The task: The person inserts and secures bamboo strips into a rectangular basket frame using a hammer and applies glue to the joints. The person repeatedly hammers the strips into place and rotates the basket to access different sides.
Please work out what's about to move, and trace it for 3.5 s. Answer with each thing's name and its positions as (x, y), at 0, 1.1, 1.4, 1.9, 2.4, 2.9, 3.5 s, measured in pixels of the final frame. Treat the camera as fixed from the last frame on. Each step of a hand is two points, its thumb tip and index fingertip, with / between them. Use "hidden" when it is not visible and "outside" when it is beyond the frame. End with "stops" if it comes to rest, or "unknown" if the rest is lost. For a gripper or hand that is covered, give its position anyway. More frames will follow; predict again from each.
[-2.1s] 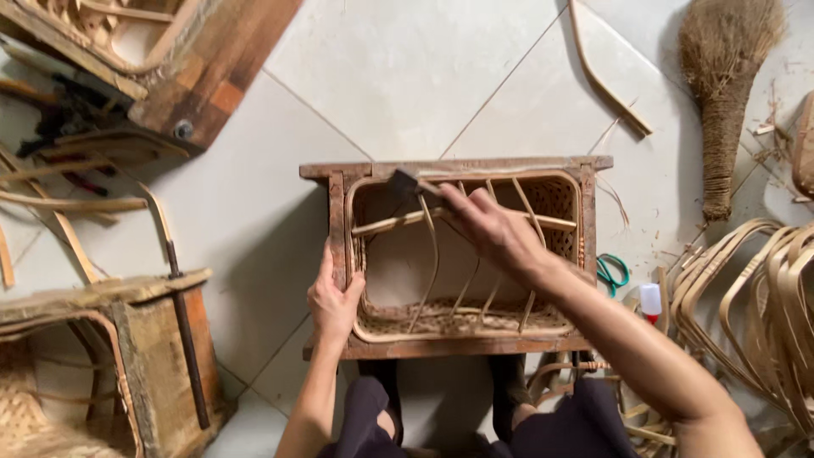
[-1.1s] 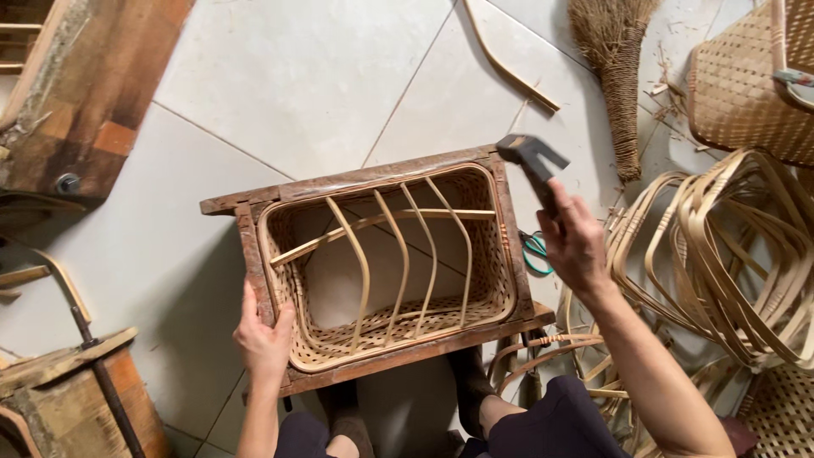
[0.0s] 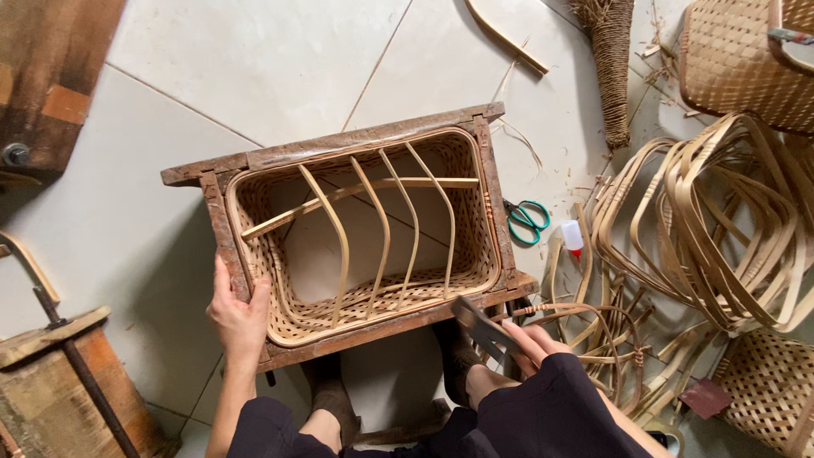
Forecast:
claw hammer with wooden handle: (499, 338) (380, 349) (351, 345) (538, 204) (537, 215) (522, 221) (522, 221)
wooden mold frame with woven basket: (362, 239) (382, 232) (380, 232) (378, 236) (374, 238) (374, 238) (381, 242)
left hand: (264, 278)/(220, 251) (273, 277)/(228, 253) (272, 278)/(231, 248) (273, 279)/(228, 250) (219, 271)/(205, 251) (221, 272)/(209, 246) (231, 281)/(219, 251)
right hand: (522, 342)/(518, 321) (427, 347)/(377, 329) (393, 342)/(349, 322) (533, 224)/(547, 204) (530, 232)/(549, 203) (524, 209)/(525, 199) (504, 212)/(505, 193)

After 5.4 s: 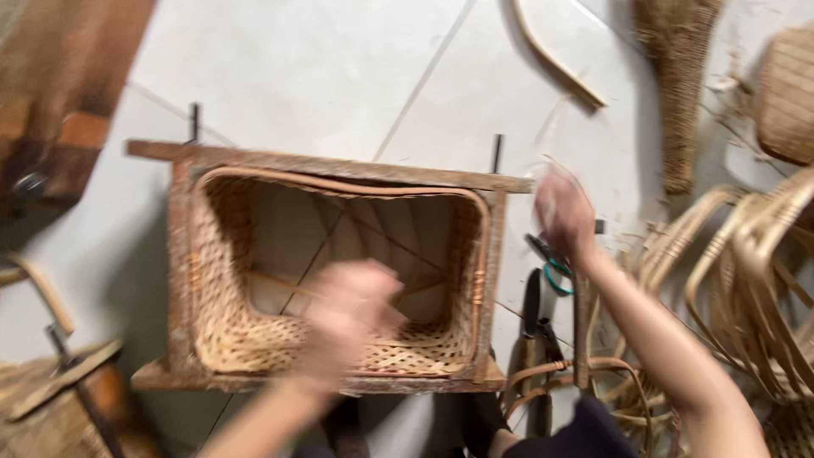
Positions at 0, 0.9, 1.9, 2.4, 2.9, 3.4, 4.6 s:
wooden mold frame with woven basket: (337, 274) (352, 287) (342, 305) (342, 305) (342, 305) (342, 305) (360, 294)
long curved bamboo strip: (544, 57) hidden (320, 255) (307, 258) (320, 275) (314, 287) (343, 255)
left hand: (398, 320)/(381, 277) (440, 403)/(447, 366) (430, 287)/(434, 290) (424, 279)/(430, 286) (405, 266)/(407, 259) (344, 264)/(379, 252) (316, 397)/(339, 375)

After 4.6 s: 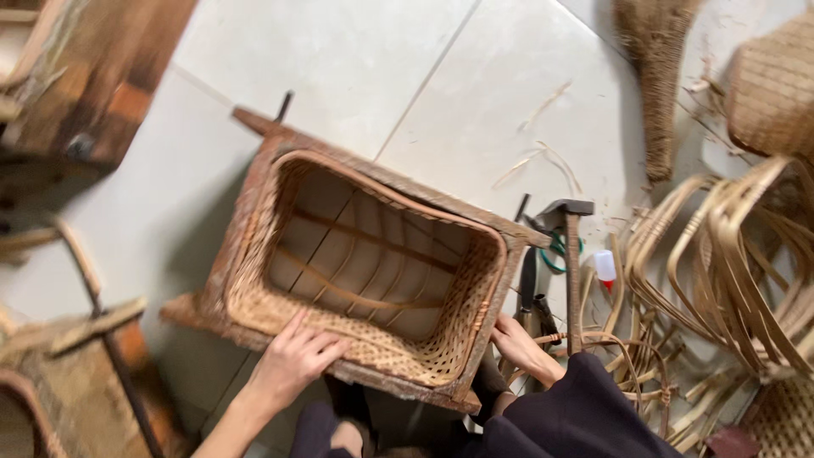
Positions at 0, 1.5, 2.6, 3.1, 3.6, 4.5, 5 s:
claw hammer with wooden handle: (572, 254) hidden (597, 245) (542, 198) (393, 188) (412, 190) (375, 200)
wooden mold frame with woven basket: (369, 265) (384, 208) stops
short straight bamboo stick: hidden hidden (252, 442) (298, 156) (320, 154) (341, 171) (336, 170)
left hand: (326, 355)/(349, 335) outside (249, 438)/(247, 426) (310, 151)/(315, 143) (319, 149)/(322, 143) (332, 154)/(342, 147) (338, 152)/(348, 147)
right hand: (478, 316)/(471, 308) (546, 248)/(567, 230) (578, 242)/(586, 230) (537, 219)/(530, 213) (401, 209)/(403, 182) (422, 223)/(426, 202) (400, 217)/(396, 192)

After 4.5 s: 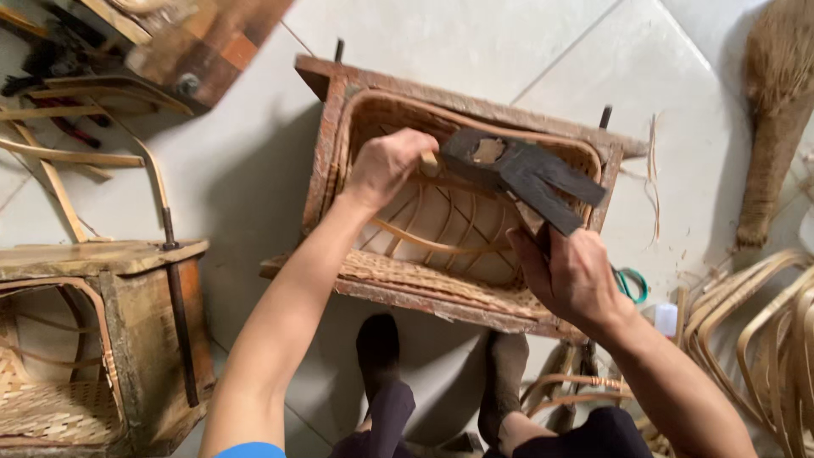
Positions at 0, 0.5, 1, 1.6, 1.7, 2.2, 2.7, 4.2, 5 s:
claw hammer with wooden handle: (528, 204) (482, 204) (518, 198) (491, 210) (475, 209) (458, 212) (441, 245) (436, 294) (455, 292)
short straight bamboo stick: (429, 162) (424, 160) (455, 159) (379, 150) (378, 143) (378, 180) (387, 183) hidden hidden
left hand: (425, 143)/(436, 139) (431, 142)/(442, 140) (452, 145)/(458, 145) (382, 147)/(374, 142) (379, 144)/(371, 139) (370, 190)/(361, 175) (355, 216)/(359, 201) (377, 260)/(367, 255) (415, 264)/(407, 257)
right hand: (515, 236)/(525, 216) (491, 225)/(494, 199) (517, 226)/(527, 201) (490, 247)/(497, 215) (475, 243)/(482, 208) (456, 240)/(472, 227) (446, 266)/(453, 239) (466, 300)/(450, 251) (493, 306)/(481, 259)

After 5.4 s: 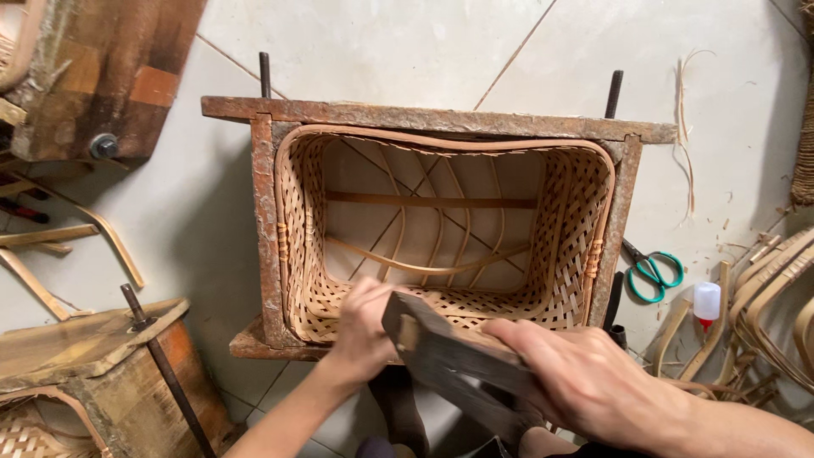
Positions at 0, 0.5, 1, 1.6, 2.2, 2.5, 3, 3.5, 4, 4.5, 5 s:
claw hammer with wooden handle: (477, 354) (547, 354) (671, 316) (593, 309) (746, 282) (779, 135) (680, 197) stops
wooden mold frame with woven basket: (439, 239) (439, 239) (439, 239) (439, 239) (439, 239) (439, 239) (433, 242) (451, 237) (455, 227) (454, 259) (459, 289)
short straight bamboo stick: hidden (459, 298) outside (319, 425) (307, 437) stops
left hand: (425, 317)/(413, 313) (451, 305)/(451, 294) (353, 416)/(345, 437) (344, 392)/(338, 377) (304, 386)/(292, 390) (214, 298)/(218, 296) (274, 227)/(270, 197) (240, 232)/(258, 238) (272, 268)/(261, 254) (297, 272)/(294, 255) (338, 358)/(286, 308)
right hand: (523, 381)/(500, 329) (579, 391)/(569, 355) outside/(789, 356) (546, 309)/(560, 309) outside (755, 114)/(791, 112) (617, 193)/(618, 180) (631, 258)/(636, 227) (612, 244)/(632, 202) (603, 235)/(611, 217) (625, 242)/(642, 227)

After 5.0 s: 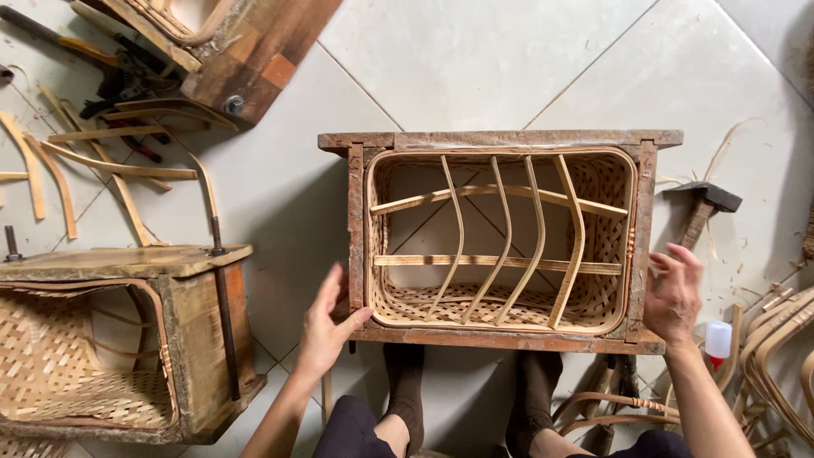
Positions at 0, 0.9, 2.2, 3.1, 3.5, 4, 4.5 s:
claw hammer with wooden handle: (696, 225) (727, 276) (498, 325) (417, 165) (476, 174) (421, 170) (509, 171)
left hand: (374, 308)/(339, 258) (423, 317)/(415, 292) (377, 254)/(365, 229) (383, 189)/(345, 158) (371, 180)/(399, 141) (373, 190)/(365, 159) (398, 179)/(427, 139)
right hand: (643, 266)/(660, 253) (697, 278)/(709, 274) (512, 348)/(500, 308) (445, 202)/(438, 166) (501, 210)/(497, 170) (452, 200)/(447, 163) (526, 214)/(526, 171)

